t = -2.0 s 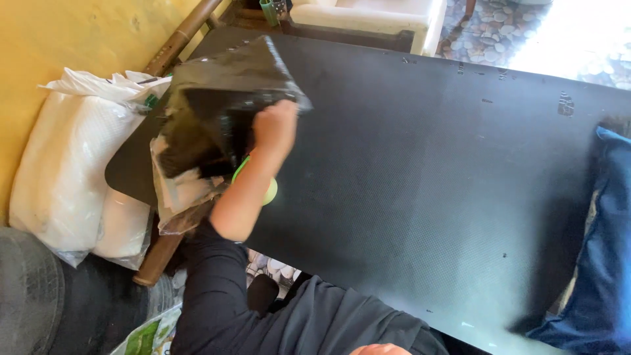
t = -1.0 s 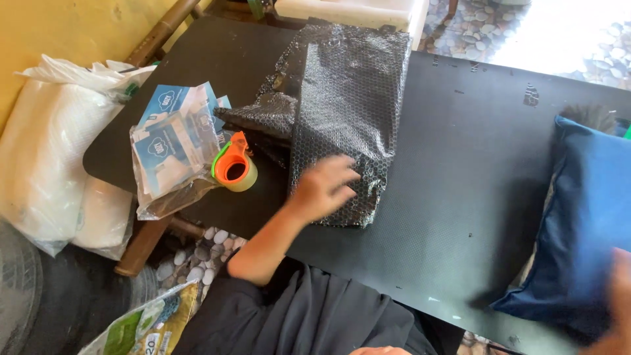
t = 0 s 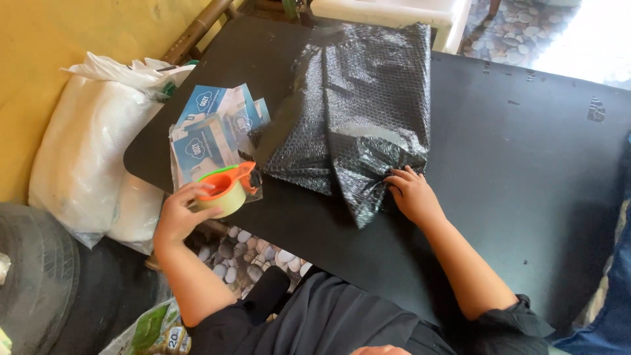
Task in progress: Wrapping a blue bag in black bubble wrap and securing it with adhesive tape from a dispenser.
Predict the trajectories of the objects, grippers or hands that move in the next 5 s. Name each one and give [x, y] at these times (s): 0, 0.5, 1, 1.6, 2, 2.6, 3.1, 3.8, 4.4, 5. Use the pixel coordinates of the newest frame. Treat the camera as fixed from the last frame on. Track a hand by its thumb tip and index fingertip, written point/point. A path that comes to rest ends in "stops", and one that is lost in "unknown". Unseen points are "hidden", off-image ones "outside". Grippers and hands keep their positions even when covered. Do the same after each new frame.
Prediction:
black bubble wrap sheet: [355, 118] [342, 114] [342, 113] [351, 118] [359, 123] [414, 113] [389, 118] [369, 127] [384, 147] [362, 146]
orange tape dispenser: [223, 189] [156, 175] [172, 155] [182, 152] stops
left hand: [223, 212]/[210, 198] [154, 198]/[142, 191] [196, 172]/[179, 162] [338, 165]/[324, 140] [448, 154]/[458, 125] [443, 161]/[446, 146] [284, 165]/[256, 160] [314, 135]/[314, 121] [424, 187]/[425, 167] [243, 94]/[254, 86]
right hand: [390, 188]/[385, 181] [392, 183]/[387, 174] [384, 205]/[387, 189] [407, 205]/[401, 191] [442, 196]/[446, 167] [504, 192]/[553, 172] [455, 182]/[479, 168] [418, 193]/[420, 171] [455, 178]/[461, 179] [524, 167]/[519, 176]

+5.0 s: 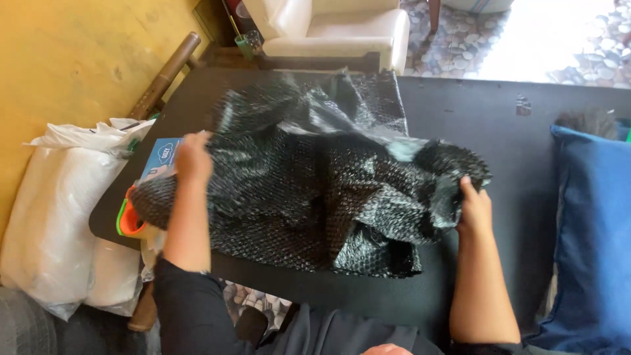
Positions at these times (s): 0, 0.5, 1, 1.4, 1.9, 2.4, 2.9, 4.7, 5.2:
black bubble wrap sheet: [311, 177] [304, 191] [304, 189] [296, 190] [306, 189] [309, 171] [340, 190] [343, 185] [343, 185]
filled blue fabric bag: [594, 237] [594, 237] [594, 237] [594, 237] [594, 237] [594, 237] [594, 237] outside outside
left hand: [198, 145]/[208, 136] [242, 148]/[231, 147] [325, 165]/[323, 160] [328, 176]/[328, 162] [306, 134]/[308, 122] [464, 145]/[476, 127] [492, 229]/[497, 206] [498, 240]/[478, 208] [501, 251]/[490, 211]
right hand: [463, 173]/[464, 180] [476, 227]/[537, 207] [427, 208]/[455, 177] [436, 163]/[433, 159] [433, 195]/[460, 186] [434, 244]/[429, 232] [495, 320]/[503, 293] outside unknown

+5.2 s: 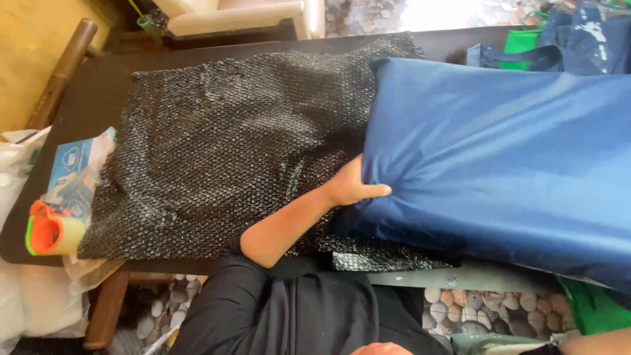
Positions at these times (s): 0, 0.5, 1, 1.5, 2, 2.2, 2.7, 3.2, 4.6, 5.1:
black bubble wrap sheet: [242, 158] [242, 158] [242, 158] [256, 232] [271, 230] [329, 220] [427, 171] [441, 152] [441, 152] [253, 250]
filled blue fabric bag: [503, 166] [326, 114] [296, 145] [287, 134] [276, 126] [275, 126] [277, 138] [276, 140] [302, 153] [322, 152]
left hand: [390, 190]/[383, 156] [158, 163]/[153, 138] [154, 170]/[152, 161] [209, 160]/[194, 141] [190, 160]/[182, 143] [188, 164]/[181, 144] [197, 165]/[192, 145] [160, 165]/[135, 152] [150, 189]/[147, 178] [71, 238]/[51, 255]

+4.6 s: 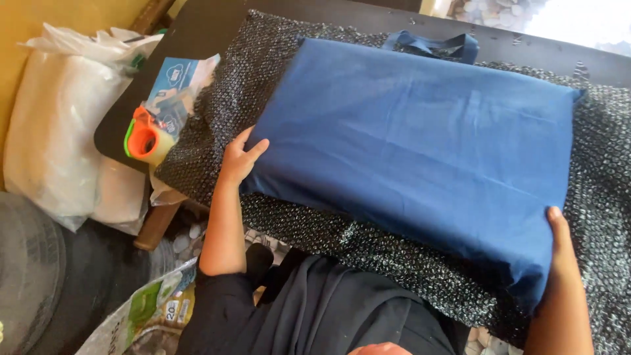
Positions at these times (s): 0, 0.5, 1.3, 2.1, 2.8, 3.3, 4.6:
black bubble wrap sheet: [365, 247] [351, 237] [331, 235] [356, 244] [371, 258] [425, 283] [558, 246]
filled blue fabric bag: [419, 153] [424, 154] [416, 152] [441, 159] [441, 159] [425, 160] [432, 157]
left hand: [265, 140]/[260, 127] [176, 159]/[154, 167] [190, 143]/[182, 133] [271, 235]/[284, 219] [249, 156]/[243, 123] [260, 170]/[251, 123] [330, 149]/[321, 115]
right hand: [559, 210]/[528, 209] [593, 219]/[552, 207] [559, 221]/[532, 205] [520, 229]/[551, 189] [583, 232]/[603, 208] [510, 254]/[520, 225] outside

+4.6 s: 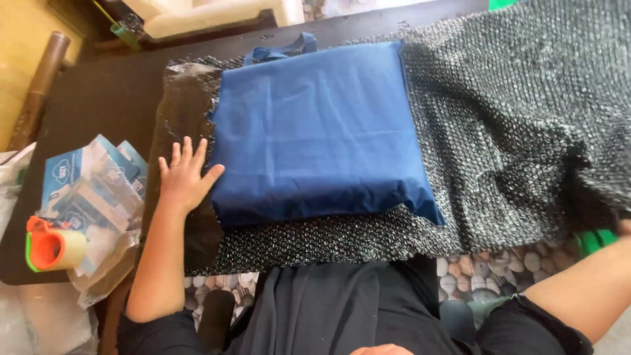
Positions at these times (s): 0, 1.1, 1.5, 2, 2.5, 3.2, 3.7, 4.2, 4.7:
black bubble wrap sheet: [454, 158] [304, 139] [297, 141] [292, 147] [293, 148] [293, 149] [292, 136] [284, 144] [287, 132]
left hand: [223, 166]/[204, 142] [199, 157]/[195, 164] [198, 157]/[192, 162] [195, 155]/[191, 154] [200, 156]/[195, 159] [201, 160]/[203, 146] [204, 160]/[207, 151] [200, 156]/[205, 147] [195, 156]/[198, 148]
right hand: [610, 121]/[609, 114] [247, 258]/[222, 238] [246, 294]/[232, 267] [393, 248]/[399, 215] [400, 214]/[400, 214] [389, 119]/[402, 93] [376, 35]/[386, 33] [376, 47]/[378, 49] [379, 45]/[387, 30]

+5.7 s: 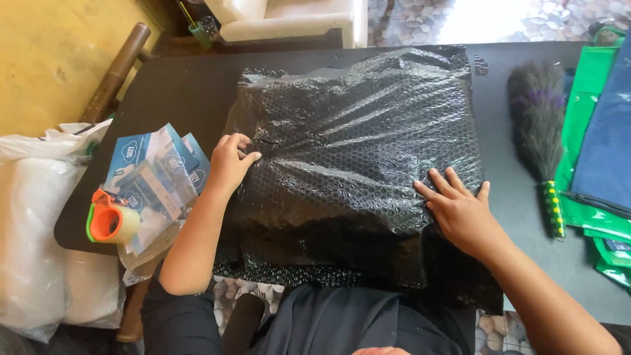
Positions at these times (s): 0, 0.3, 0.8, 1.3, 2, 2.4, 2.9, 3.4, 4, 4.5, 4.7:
black bubble wrap sheet: [355, 173] [348, 169] [356, 169] [420, 142] [437, 147] [431, 146] [430, 146] [428, 142] [427, 141] [427, 138] [423, 131]
left hand: [258, 155]/[250, 145] [223, 151]/[219, 141] [221, 175]/[215, 170] [292, 148]/[285, 130] [317, 157]/[324, 131] [315, 174]/[320, 146] [333, 173]/[319, 143] [328, 180]/[324, 144] [328, 171]/[333, 144] [345, 202]/[354, 182] [341, 191]/[351, 168]
right hand: [430, 208]/[415, 185] [433, 206]/[423, 182] [483, 199]/[484, 174] [550, 157]/[561, 125] [438, 170]/[443, 140] [420, 203]/[425, 160] [415, 215]/[426, 163] [415, 223]/[425, 169] [398, 238]/[415, 184] [397, 232]/[412, 179] [392, 220]/[408, 166]

